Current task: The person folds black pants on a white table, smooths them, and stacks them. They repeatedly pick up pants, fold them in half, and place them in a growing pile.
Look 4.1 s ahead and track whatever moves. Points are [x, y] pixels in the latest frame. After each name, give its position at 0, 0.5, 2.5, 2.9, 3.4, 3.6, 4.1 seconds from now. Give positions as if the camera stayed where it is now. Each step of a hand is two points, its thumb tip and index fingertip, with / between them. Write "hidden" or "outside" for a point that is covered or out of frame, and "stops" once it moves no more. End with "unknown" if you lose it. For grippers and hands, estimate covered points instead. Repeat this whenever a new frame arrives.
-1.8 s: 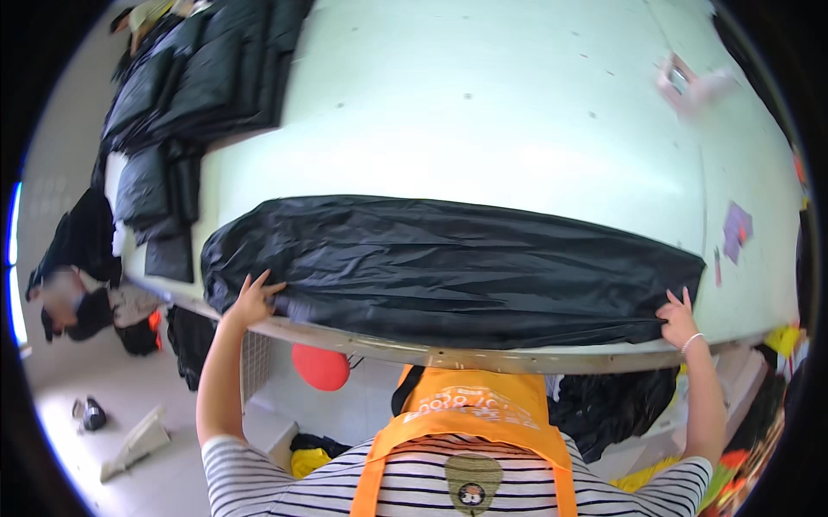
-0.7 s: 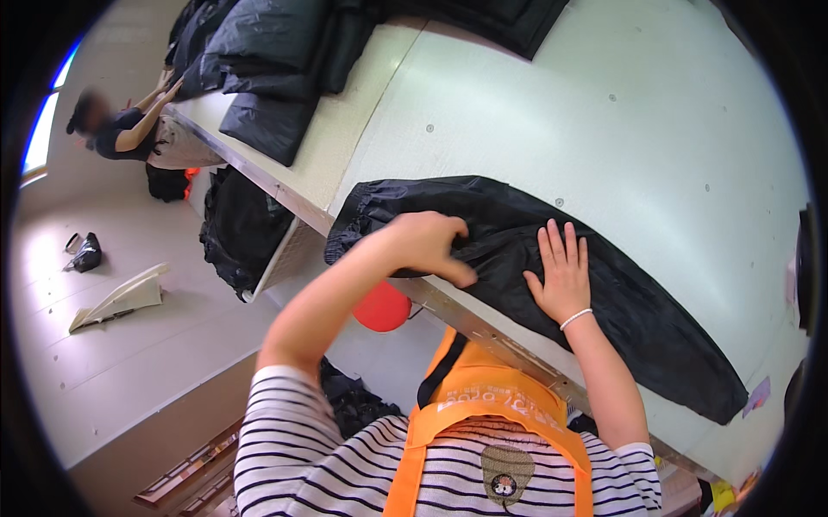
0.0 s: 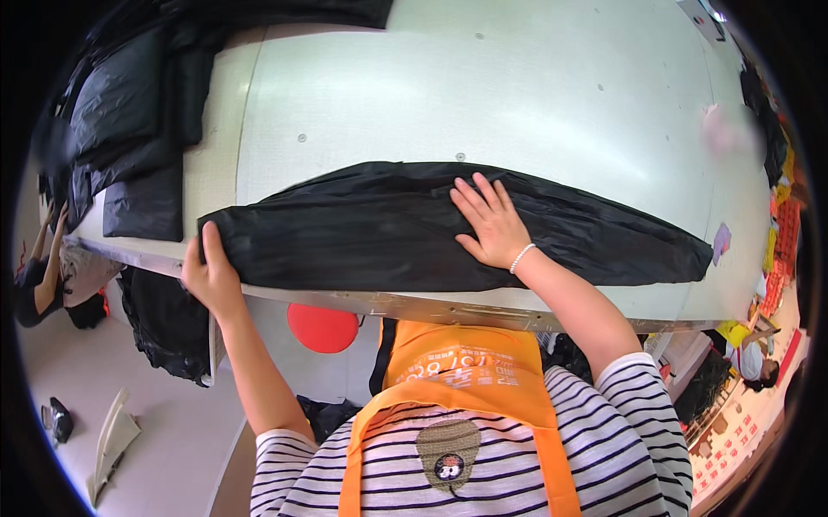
black pants: [446, 230] [557, 234] [430, 216] [427, 219] [455, 215] [440, 213] [401, 210]
left hand: [210, 223]/[222, 237] [459, 238]/[431, 190] [272, 200]/[276, 203] [254, 230]/[257, 222] [269, 225]/[229, 202] [310, 214]/[273, 184] [450, 210]/[427, 172]
right hand: [459, 237]/[454, 194] [474, 232]/[485, 182] [404, 296]/[382, 278] [543, 229]/[556, 207] [548, 255]/[553, 234] [540, 203]/[558, 171] [551, 207]/[558, 199]

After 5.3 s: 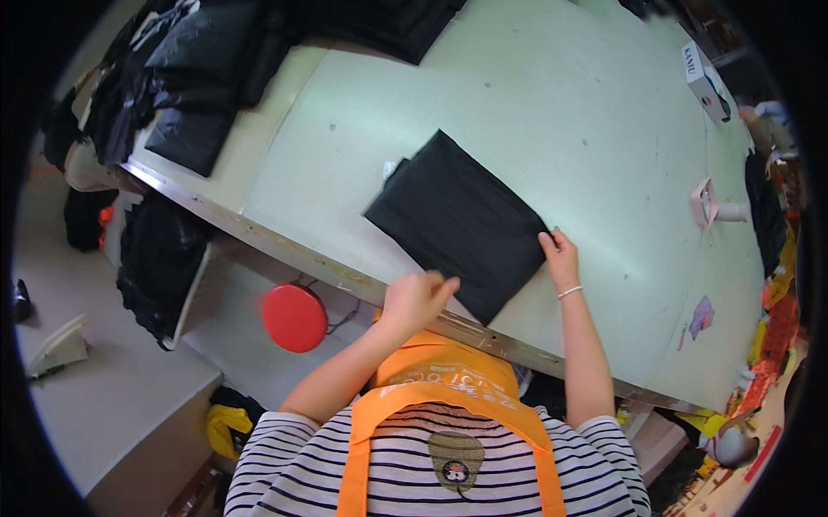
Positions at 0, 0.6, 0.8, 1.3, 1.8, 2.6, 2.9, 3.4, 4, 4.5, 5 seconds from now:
black pants: [455, 226] [489, 223] [488, 231] [225, 12] [199, 20] stops
black pants: hidden hidden hidden hidden hidden hidden [561, 426] [554, 428] [643, 394] [457, 222] [537, 262]
left hand: [459, 285]/[446, 283] [453, 199]/[422, 162] [439, 203]/[413, 194] [166, 13]/[175, 23] [183, 22]/[170, 17] [545, 267]/[575, 245] [582, 360]/[608, 342] [580, 373]/[601, 350] [603, 386]/[610, 359] [452, 229]/[447, 217] [469, 265]/[470, 256]
right hand: [541, 235]/[544, 240] [541, 243]/[568, 225] [540, 269]/[552, 256] [266, 25]/outside [249, 32]/[263, 12] [565, 390]/[575, 389] [558, 412]/[564, 417] [559, 435]/[560, 436] [681, 458]/[696, 444] [522, 359]/[550, 325] [668, 318]/[670, 294]

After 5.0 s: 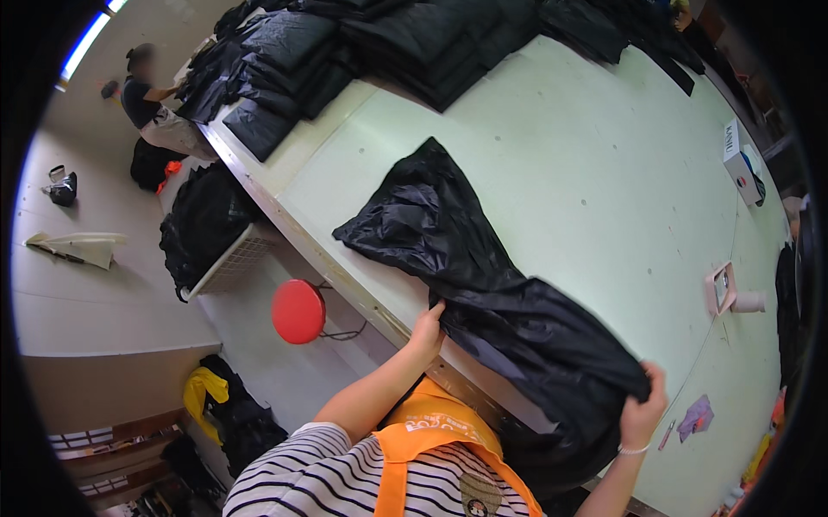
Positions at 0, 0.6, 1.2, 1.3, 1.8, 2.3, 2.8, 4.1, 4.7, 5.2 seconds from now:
black pants: [498, 304] [446, 266] [401, 234] [404, 235] [384, 235] [370, 251] [438, 103] [383, 220] [387, 241] [403, 250]
left hand: [442, 297]/[448, 292] [324, 188]/[310, 185] [331, 171]/[325, 166] [332, 178]/[331, 171] [281, 177]/[278, 174] [322, 166]/[300, 144] [285, 73]/[286, 61] [350, 223]/[355, 226] [304, 280]/[312, 266] [373, 232]/[365, 185]
right hand: [632, 392]/[638, 365] [556, 335]/[549, 307] [484, 351]/[504, 313] [482, 356]/[505, 318] [503, 406]/[541, 361] [485, 427]/[500, 415] [690, 451]/[720, 445] [411, 221]/[411, 227] [468, 178]/[463, 200] [596, 337]/[588, 320]

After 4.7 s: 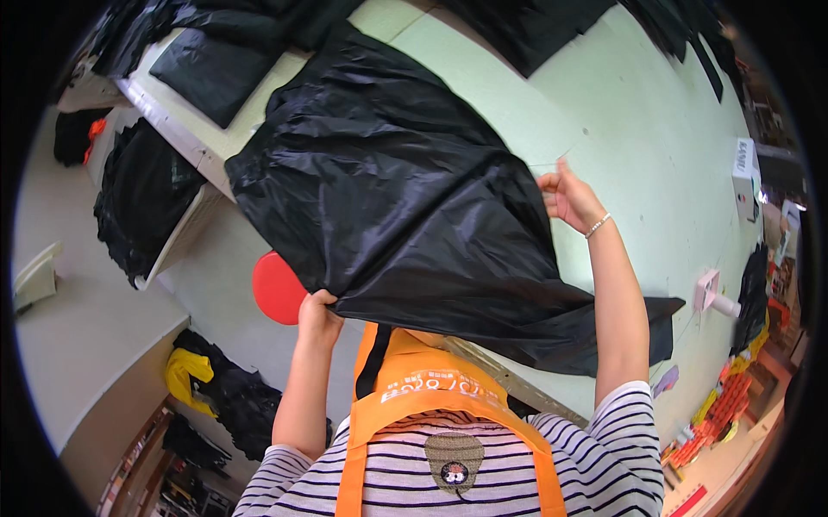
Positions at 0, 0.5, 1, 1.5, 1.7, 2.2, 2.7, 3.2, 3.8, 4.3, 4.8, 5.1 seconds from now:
black pants: [433, 233] [468, 259] [545, 333] [498, 324] [507, 313] [489, 275] [461, 263] [460, 269] [469, 265] [452, 265] [460, 266] [457, 247]
pink thread snips: [645, 396] [645, 396] [645, 396] [644, 377] [645, 394] [627, 349] [542, 208] [520, 208] [554, 229] [500, 230] [503, 227] [545, 236]
left hand: [330, 296]/[331, 268] [461, 265]/[465, 208] [486, 288]/[502, 286] [422, 291]/[439, 280] [455, 252]/[438, 223] [462, 213]/[444, 175] [450, 223]/[461, 219] [466, 234]/[463, 225] [480, 207]/[479, 198] [473, 202]/[479, 195] [467, 195]/[471, 189] [303, 267]/[297, 271]
right hand: [546, 171]/[534, 194] [621, 334]/[617, 317] [574, 411]/[598, 400] [637, 383]/[641, 380] [635, 391]/[638, 391] [563, 250]/[574, 233] [515, 206]/[519, 205] [493, 213]/[499, 210] [531, 227]/[537, 223] [482, 234]/[493, 227] [485, 234]/[498, 227] [525, 233]/[537, 227]

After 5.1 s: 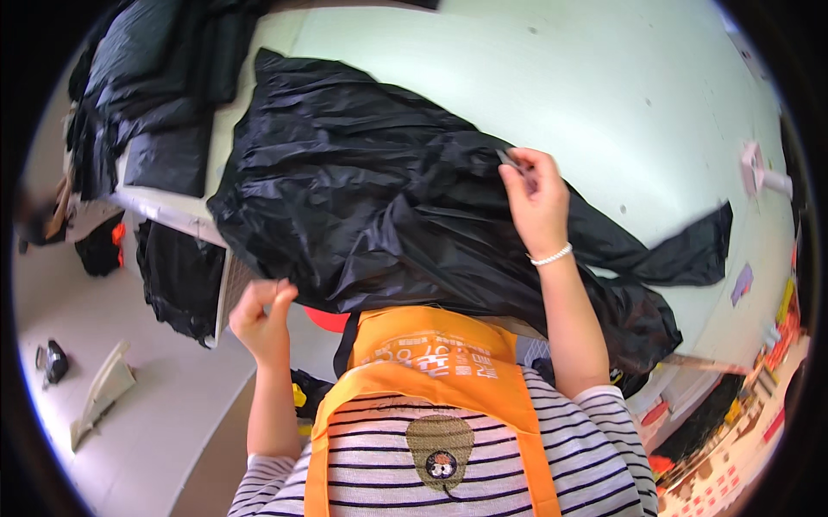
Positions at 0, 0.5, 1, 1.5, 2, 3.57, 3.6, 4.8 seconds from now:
black pants: [433, 213] [450, 180] [418, 207] [421, 206] [427, 206] [425, 208] [426, 208] [432, 204]
pink thread snips: [516, 165] [349, 229] [317, 273] [314, 248] [349, 237] [316, 262] [315, 264] [299, 269]
left hand: [292, 289]/[287, 295] [335, 315]/[330, 313] [290, 273]/[295, 283] [275, 277]/[283, 263] [255, 284]/[264, 265] [254, 276]/[263, 260] stops
right hand: [503, 170]/[515, 158] [341, 242]/[337, 222] [316, 273]/[307, 269] [296, 252]/[299, 247] [330, 243]/[336, 238] [313, 276]/[318, 253] [312, 277]/[316, 255] [296, 280]/[306, 262]

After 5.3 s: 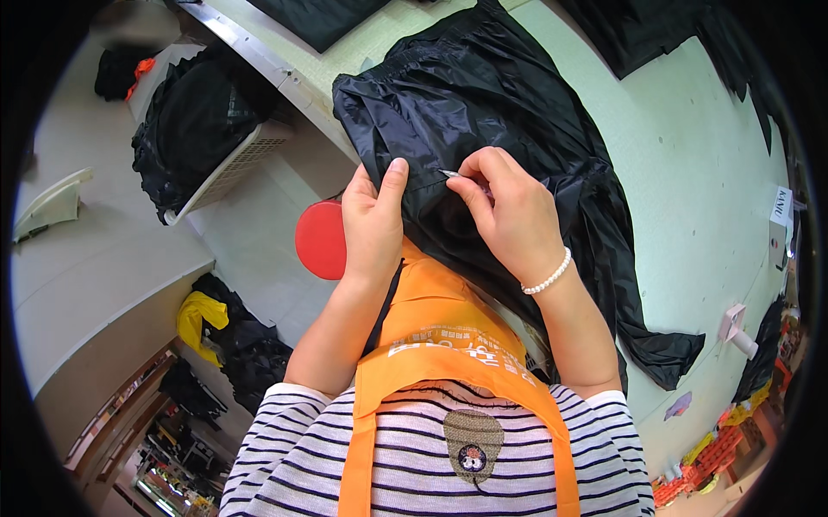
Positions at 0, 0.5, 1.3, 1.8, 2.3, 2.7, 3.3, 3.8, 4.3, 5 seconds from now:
black pants: [563, 207] [544, 203] [509, 185] [510, 174] [524, 176] [514, 180] [524, 190] [524, 195] [520, 197] [535, 195]
pink thread snips: [463, 180] [498, 179] [537, 179] [560, 158] [581, 131] [588, 141] [575, 146] [563, 150] [549, 140] [594, 165]
left hand: [398, 161]/[400, 143] [380, 170]/[389, 158] [519, 95]/[511, 94] [443, 95]/[480, 90] [489, 119]/[473, 107] [482, 107]/[489, 107] [514, 127]/[499, 105] [518, 122]/[506, 103] [516, 122]/[505, 104] [494, 112]/[487, 107]
right hand: [455, 182]/[474, 174] [401, 244]/[409, 235] [543, 176]/[542, 165] [543, 147]/[542, 151] [566, 121]/[573, 150] [559, 126]/[564, 120] [544, 120]/[547, 112] [555, 152]/[561, 147] [540, 144]/[549, 140] [576, 163]/[590, 153]

